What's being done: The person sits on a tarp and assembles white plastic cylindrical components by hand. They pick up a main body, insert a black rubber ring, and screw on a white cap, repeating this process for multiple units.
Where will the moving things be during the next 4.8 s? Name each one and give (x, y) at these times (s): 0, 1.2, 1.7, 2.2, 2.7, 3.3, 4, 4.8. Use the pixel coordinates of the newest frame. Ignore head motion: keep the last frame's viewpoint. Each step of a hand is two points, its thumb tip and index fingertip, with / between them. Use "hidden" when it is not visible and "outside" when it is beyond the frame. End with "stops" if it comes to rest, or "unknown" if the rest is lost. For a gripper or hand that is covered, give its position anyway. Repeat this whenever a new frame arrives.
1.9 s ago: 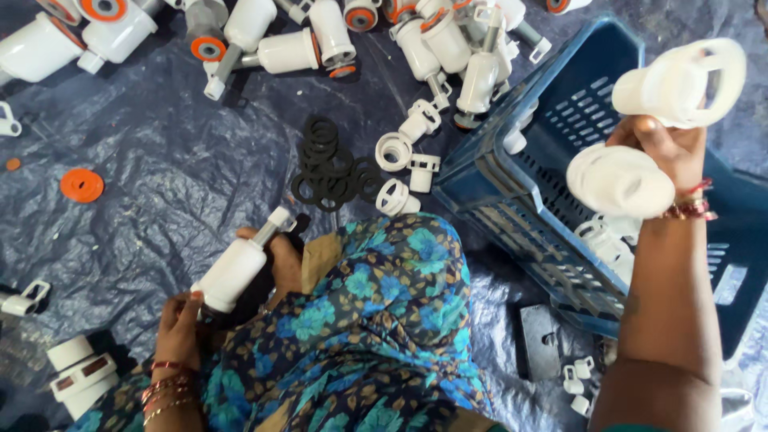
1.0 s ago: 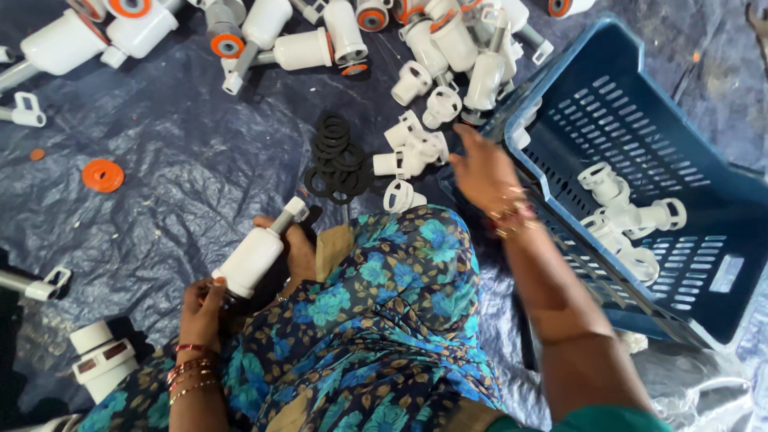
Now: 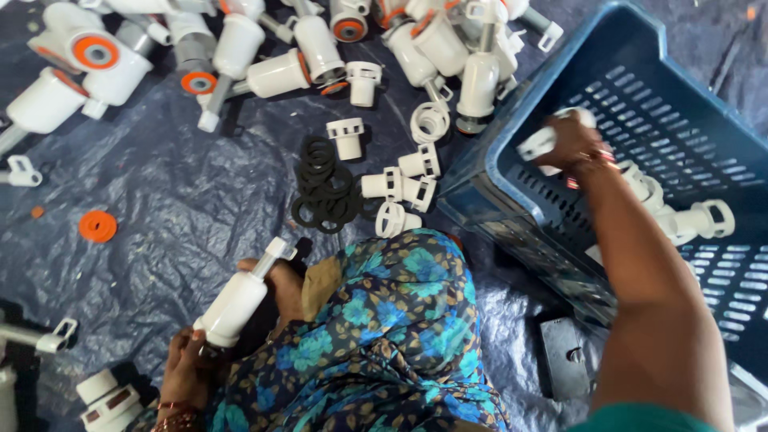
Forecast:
white valve body with grey stem and orange seal: (234, 307) (235, 294) (207, 304) (209, 304) (208, 302) (207, 299) (200, 303) (200, 307)
white slotted cap: (542, 146) (372, 220) (246, 332) (279, 315) (277, 327) (277, 316) stops
white slotted cap: (576, 121) (419, 130) stops
left hand: (196, 334)/(199, 331) (215, 332)/(218, 318) (227, 330)/(225, 312) (255, 332)/(243, 310) (248, 340)/(232, 326) (248, 340)/(230, 326) stops
right hand: (535, 166)/(546, 120) (371, 241)/(370, 213) (226, 347)/(214, 317) (262, 318)/(258, 301) (269, 328)/(260, 308) (275, 314)/(264, 298) (268, 319)/(259, 296) (264, 317)/(255, 304)

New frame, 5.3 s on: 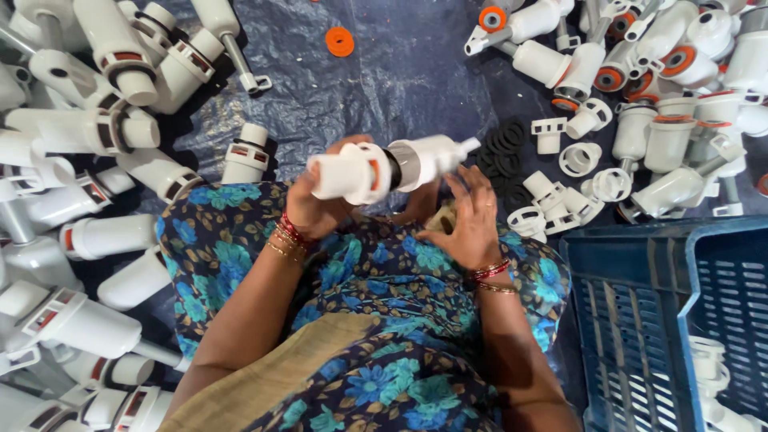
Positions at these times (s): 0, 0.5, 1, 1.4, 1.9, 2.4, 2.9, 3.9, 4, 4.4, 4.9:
white valve body with grey stem and orange seal: (420, 162) (408, 184) (416, 191) (422, 193) (426, 198) (427, 199) (430, 201) (455, 223) (454, 229) (445, 231) (448, 239)
white slotted cap: (350, 174) (348, 150) (374, 164) (373, 164) (381, 168) (382, 165) (388, 167) (422, 200) (418, 200) (403, 199) (402, 218)
left hand: (311, 162)/(361, 143) (347, 155)/(365, 144) (387, 155)/(386, 140) (391, 160)/(390, 143) (397, 168)/(401, 149) (400, 165)/(400, 148) (408, 174)/(411, 150) (442, 235)/(434, 178) (444, 221)/(433, 169) (426, 210)/(413, 168) (427, 225)/(403, 184)
right hand: (422, 234)/(450, 179) (409, 204)/(421, 161) (403, 212)/(424, 160) (408, 218)/(428, 161) (408, 219)/(424, 164) (407, 221)/(426, 162) (410, 218)/(427, 165) (409, 258)/(420, 187) (412, 254)/(429, 179) (412, 251)/(427, 188) (401, 246)/(425, 191)

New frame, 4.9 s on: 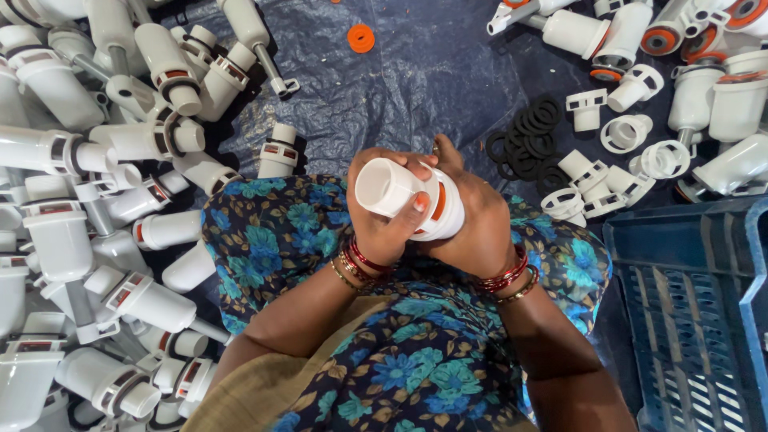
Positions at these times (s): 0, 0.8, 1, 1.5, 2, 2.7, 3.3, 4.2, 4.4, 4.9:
white valve body with grey stem and orange seal: (449, 214) (432, 220) (436, 226) (434, 218) (437, 225) (436, 235) (443, 238) (442, 263) (448, 232) (464, 199)
white slotted cap: (398, 194) (385, 197) (380, 205) (375, 204) (375, 197) (386, 201) (391, 211) (385, 235) (390, 209) (354, 168)
left hand: (423, 199)/(398, 162) (409, 210)/(401, 179) (399, 218)/(394, 187) (404, 206)/(386, 178) (399, 202)/(389, 175) (405, 212)/(400, 184) (414, 216)/(404, 187) (398, 263)/(408, 231) (406, 237)/(406, 204) (318, 150)/(356, 138)
right hand: (407, 225)/(424, 167) (411, 246)/(427, 183) (413, 257)/(416, 185) (403, 226)/(434, 186) (420, 258)/(428, 187) (415, 269)/(417, 200) (421, 271)/(424, 200) (416, 292)/(412, 225) (423, 283)/(418, 215) (449, 214)/(444, 149)

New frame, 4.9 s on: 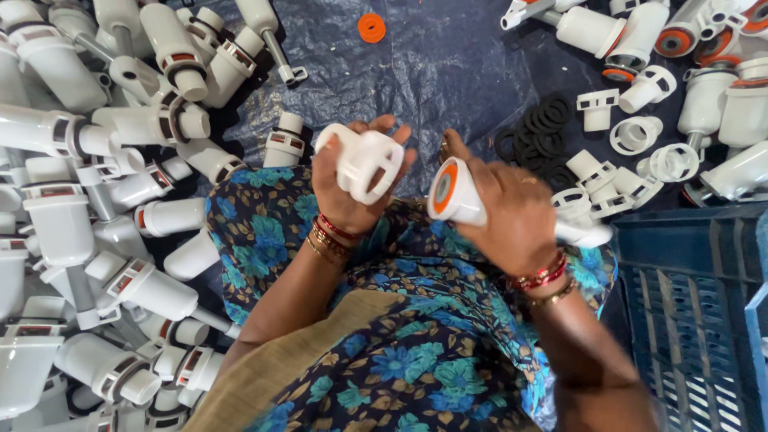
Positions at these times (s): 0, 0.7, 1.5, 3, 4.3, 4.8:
white valve body with grey stem and orange seal: (474, 197) (443, 147) (397, 147) (414, 137) (430, 135) (439, 159)
white slotted cap: (362, 162) (367, 188) (412, 190) (413, 191) (419, 192) (399, 178)
left hand: (327, 143)/(366, 131) (339, 164)/(389, 164) (437, 205)/(421, 167) (401, 181)/(399, 168) (427, 225)/(415, 165) (391, 189)/(400, 149)
right hand: (457, 212)/(456, 145) (453, 184)/(444, 133) (452, 170)/(451, 138) (429, 186)/(430, 169) (432, 191)/(437, 171) (440, 195)/(457, 154)

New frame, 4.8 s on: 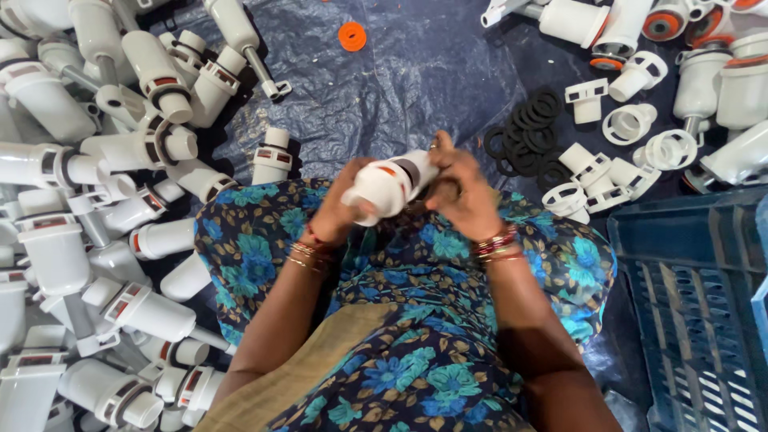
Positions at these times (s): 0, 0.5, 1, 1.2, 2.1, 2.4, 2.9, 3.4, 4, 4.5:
white valve body with grey stem and orange seal: (416, 170) (431, 171) (415, 183) (415, 184) (424, 194) (428, 197) (429, 202) (426, 201) (418, 223) (425, 217)
white slotted cap: (378, 192) (352, 156) (365, 166) (363, 166) (367, 172) (368, 176) (373, 175) (382, 171) (368, 206) (376, 200)
left hand: (368, 204)/(379, 161) (310, 151)/(363, 145) (364, 154)/(383, 152) (367, 156)/(381, 149) (383, 176)/(392, 148) (386, 184)/(397, 154) (385, 182)/(396, 153) (395, 179)/(396, 149) (390, 218)/(386, 191) (398, 212)/(387, 182)
right hand: (421, 206)/(434, 164) (419, 200)/(436, 136) (396, 207)/(412, 154) (395, 207)/(411, 154) (402, 213)/(410, 166) (399, 215)/(408, 167) (402, 228)/(413, 173) (404, 216)/(413, 162) (387, 241)/(398, 189) (402, 248)/(400, 172)

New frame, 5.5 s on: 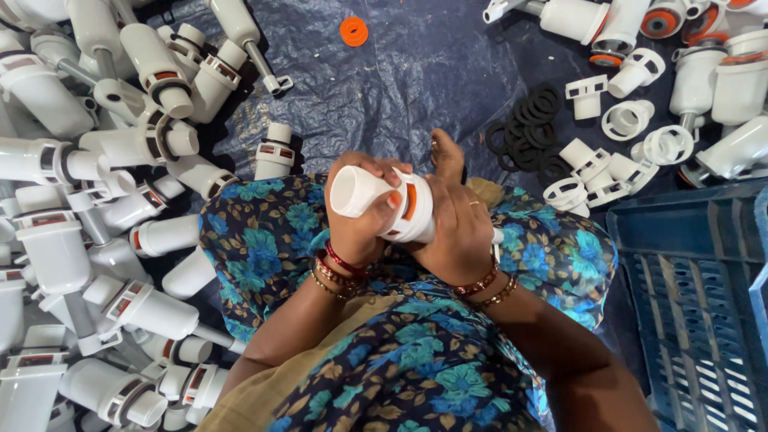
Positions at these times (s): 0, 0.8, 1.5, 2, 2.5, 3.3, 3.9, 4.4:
white valve body with grey stem and orange seal: (425, 216) (430, 219) (428, 205) (429, 208) (431, 230) (432, 203) (422, 241) (420, 207)
white slotted cap: (374, 199) (375, 209) (375, 206) (374, 192) (377, 212) (375, 192) (372, 223) (374, 181)
left hand: (395, 197)/(377, 172) (406, 212)/(384, 183) (411, 209)/(380, 179) (398, 184)/(378, 162) (403, 218)/(386, 190) (398, 186)/(380, 165) (391, 249)/(383, 225) (393, 179)/(380, 156)
right hand: (389, 213)/(431, 178) (391, 233)/(405, 181) (399, 203)/(417, 164) (393, 212)/(427, 168) (399, 253)/(413, 183) (415, 196)/(436, 165) (397, 283)/(397, 192) (398, 234)/(412, 160)

